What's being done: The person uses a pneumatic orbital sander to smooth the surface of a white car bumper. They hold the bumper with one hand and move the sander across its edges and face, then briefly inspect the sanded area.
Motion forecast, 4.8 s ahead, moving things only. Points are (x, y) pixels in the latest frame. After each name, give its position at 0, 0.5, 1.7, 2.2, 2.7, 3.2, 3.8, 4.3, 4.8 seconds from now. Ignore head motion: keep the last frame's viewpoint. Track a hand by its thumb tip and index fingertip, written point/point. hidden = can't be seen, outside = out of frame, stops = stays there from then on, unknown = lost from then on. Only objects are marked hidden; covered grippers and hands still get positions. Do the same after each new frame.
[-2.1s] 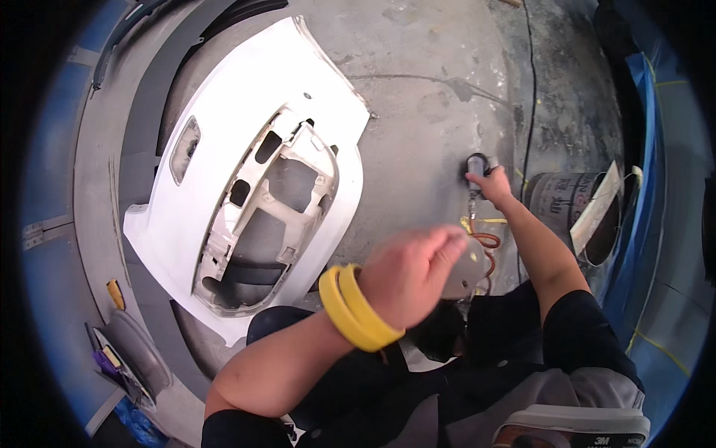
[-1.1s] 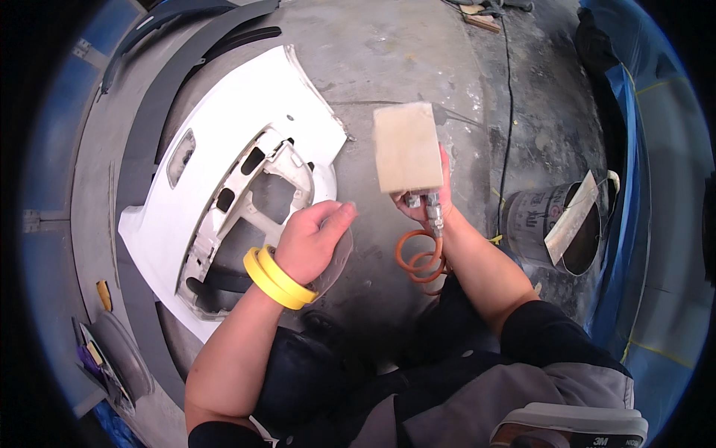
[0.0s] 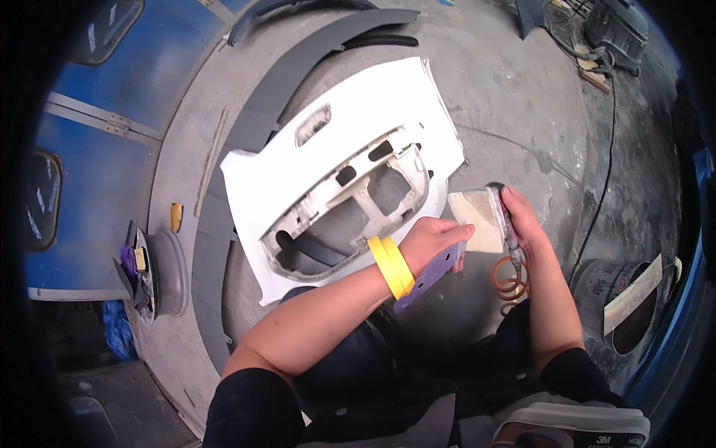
pneumatic orbital sander: (500, 213) (516, 188) (469, 222) (455, 226) (462, 223) (464, 221) (470, 215) (480, 225) (502, 211)
beige rectangular sanding pad: (475, 221) (490, 222) stops
purple perforated sanding disc: (431, 274) (443, 266) (443, 234) (417, 224) (416, 216) (435, 233) (447, 227) (454, 242) (480, 207)
left hand: (473, 225)/(466, 252) (453, 232)/(440, 231) (438, 235)/(454, 206) (412, 217)/(421, 198) (401, 218)/(415, 193) (428, 229)/(445, 198) (437, 193)/(453, 199) (468, 234)/(457, 222) (422, 244)/(384, 203)
right hand: (500, 186)/(489, 192) (542, 175)/(523, 185) (462, 228)/(489, 211) (441, 244)/(482, 210) (446, 239)/(489, 206) (452, 236)/(491, 207) (467, 221)/(492, 199) (476, 220)/(479, 209) (494, 198)/(501, 201)

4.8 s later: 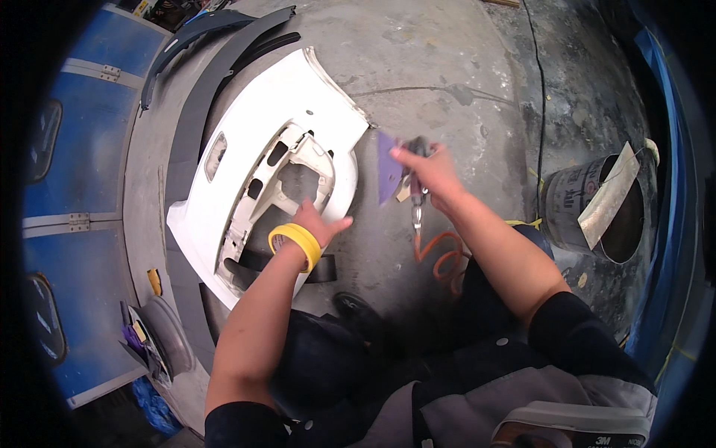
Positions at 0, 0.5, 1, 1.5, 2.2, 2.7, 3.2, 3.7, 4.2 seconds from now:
pneumatic orbital sander: (412, 160) (426, 151) (384, 174) (372, 169) (364, 173) (369, 168) (382, 162) (369, 166) (362, 184)
purple perforated sanding disc: (387, 166) (406, 164) (370, 186) (362, 184) (355, 190) (362, 183) (372, 177) (357, 180) (344, 199)
left hand: (348, 222)/(303, 198) (326, 233)/(315, 217) (313, 244)/(301, 228) (319, 242)/(306, 225) (313, 251)/(304, 229) (312, 249)/(304, 228) (307, 249)/(300, 227) (309, 248)/(302, 227) (311, 243)/(304, 223)
right hand: (393, 151)/(411, 151) (421, 146)/(449, 137) (387, 183)/(398, 147) (372, 178)/(385, 146) (365, 176)/(380, 149) (367, 166)/(385, 143) (384, 160)/(397, 146) (368, 178)/(383, 149) (363, 190)/(374, 154)

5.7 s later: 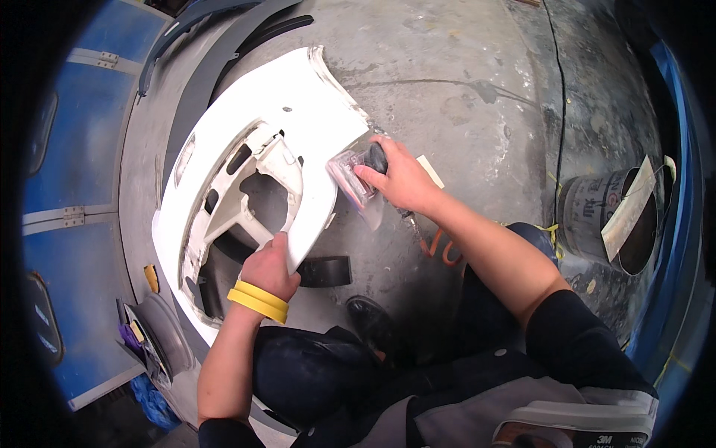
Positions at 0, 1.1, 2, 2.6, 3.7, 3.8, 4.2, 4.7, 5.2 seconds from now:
pneumatic orbital sander: (358, 170) (345, 180) (372, 201) (339, 183) (345, 172) (339, 183) (328, 208) (330, 178) (334, 182)
purple perforated sanding disc: (351, 192) (330, 196) (350, 213) (320, 201) (326, 190) (318, 201) (310, 227) (312, 199) (316, 201)
white car bumper: (246, 176) (248, 176) (258, 164) (255, 165) (249, 170) stops
left hand: (292, 273)/(281, 247) (293, 276)/(282, 246) (263, 266)/(264, 237) (267, 270)/(267, 243) (273, 260)/(270, 233) (273, 260)/(270, 232) (274, 258)/(269, 229) stops
right hand: (356, 171)/(376, 137) (348, 190)/(359, 153) (371, 221)/(383, 175) (341, 205)/(351, 156) (333, 215)/(348, 169) (332, 217)/(345, 171) (331, 220)/(344, 171) (330, 199)/(348, 151) (330, 216)/(347, 166)

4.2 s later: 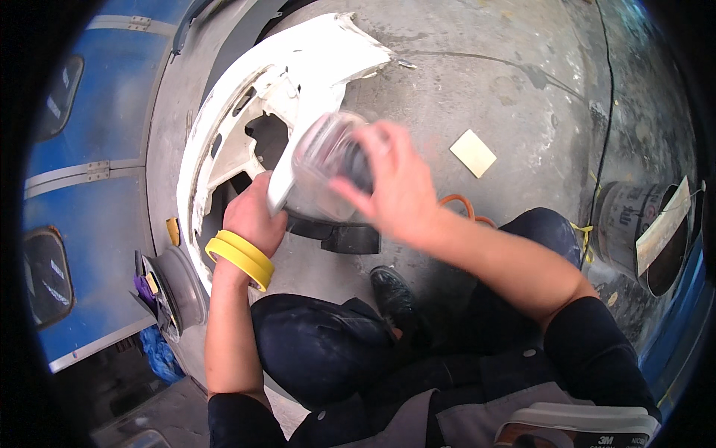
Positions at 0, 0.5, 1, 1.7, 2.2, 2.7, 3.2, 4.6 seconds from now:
pneumatic orbital sander: (338, 157) (345, 123) (349, 130) (356, 110) (378, 96) (365, 102) (340, 139) (356, 102)
purple perforated sanding disc: (313, 177) (321, 146) (325, 149) (337, 133) (359, 121) (348, 128) (318, 164) (337, 125)
right hand: (341, 173)/(360, 116) (342, 148)/(367, 95) (341, 168)/(366, 112) (351, 131)/(382, 79) (371, 99)/(400, 63) (351, 126)/(379, 77) (337, 156)/(353, 98) (344, 136)/(366, 82)

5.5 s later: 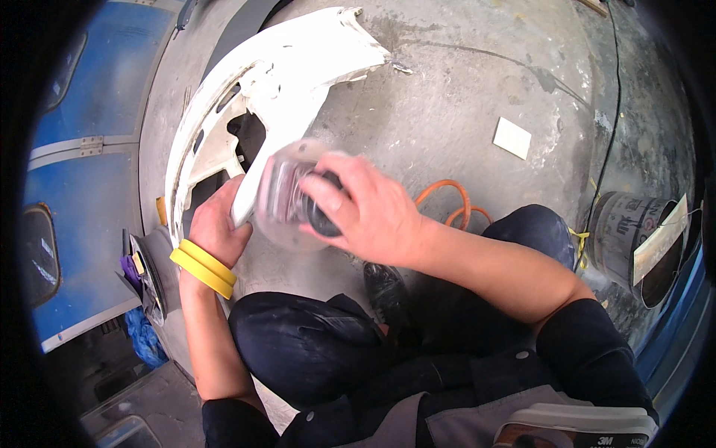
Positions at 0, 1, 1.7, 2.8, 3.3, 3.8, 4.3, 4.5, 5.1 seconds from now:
pneumatic orbital sander: (300, 196) (344, 125) (354, 121) (335, 131) (332, 134) (326, 136) (362, 144) (340, 141) (329, 139)
purple perforated sanding disc: (280, 199) (326, 148) (336, 146) (318, 161) (314, 162) (309, 162) (343, 169) (322, 168) (311, 167)
white car bumper: (248, 109) (253, 109) (249, 114) (242, 127) (248, 126) (249, 125) stops
left hand: (242, 223)/(248, 177) (246, 228)/(253, 185) (242, 224)/(244, 183) (239, 224)/(240, 195) stops
right hand: (318, 226)/(308, 177) (337, 146)/(354, 98) (358, 146)/(355, 91) (344, 157)/(332, 102) (342, 164)/(327, 106) (344, 166)/(328, 111) (375, 173)/(362, 116) (347, 170)/(331, 114) (337, 166)/(323, 114)

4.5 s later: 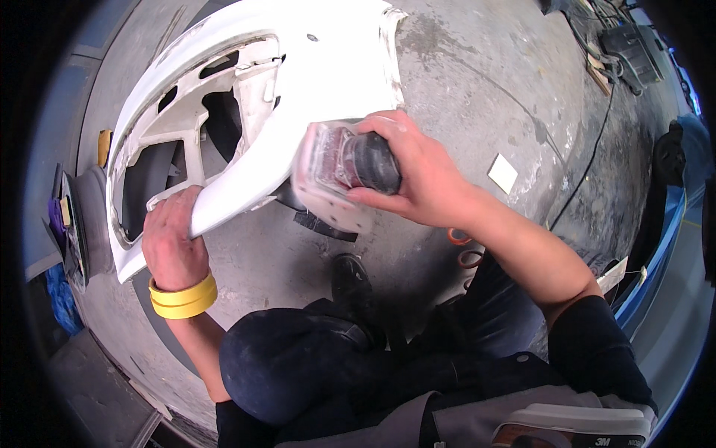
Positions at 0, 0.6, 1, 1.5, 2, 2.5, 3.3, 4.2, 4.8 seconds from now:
pneumatic orbital sander: (354, 160) (340, 153) (348, 151) (332, 149) (335, 184) (341, 156) (337, 146) (345, 148) (360, 169)
purple perforated sanding disc: (324, 186) (309, 181) (319, 179) (301, 179) (306, 206) (312, 183) (309, 174) (316, 176) (329, 188)
right hand: (351, 196)/(355, 124) (340, 187)/(344, 119) (343, 183)/(344, 114) (339, 189)/(343, 118) (332, 212)/(341, 140) (338, 186)/(345, 114) (333, 176)/(339, 108) (349, 181)/(356, 117) (356, 204)/(367, 134)

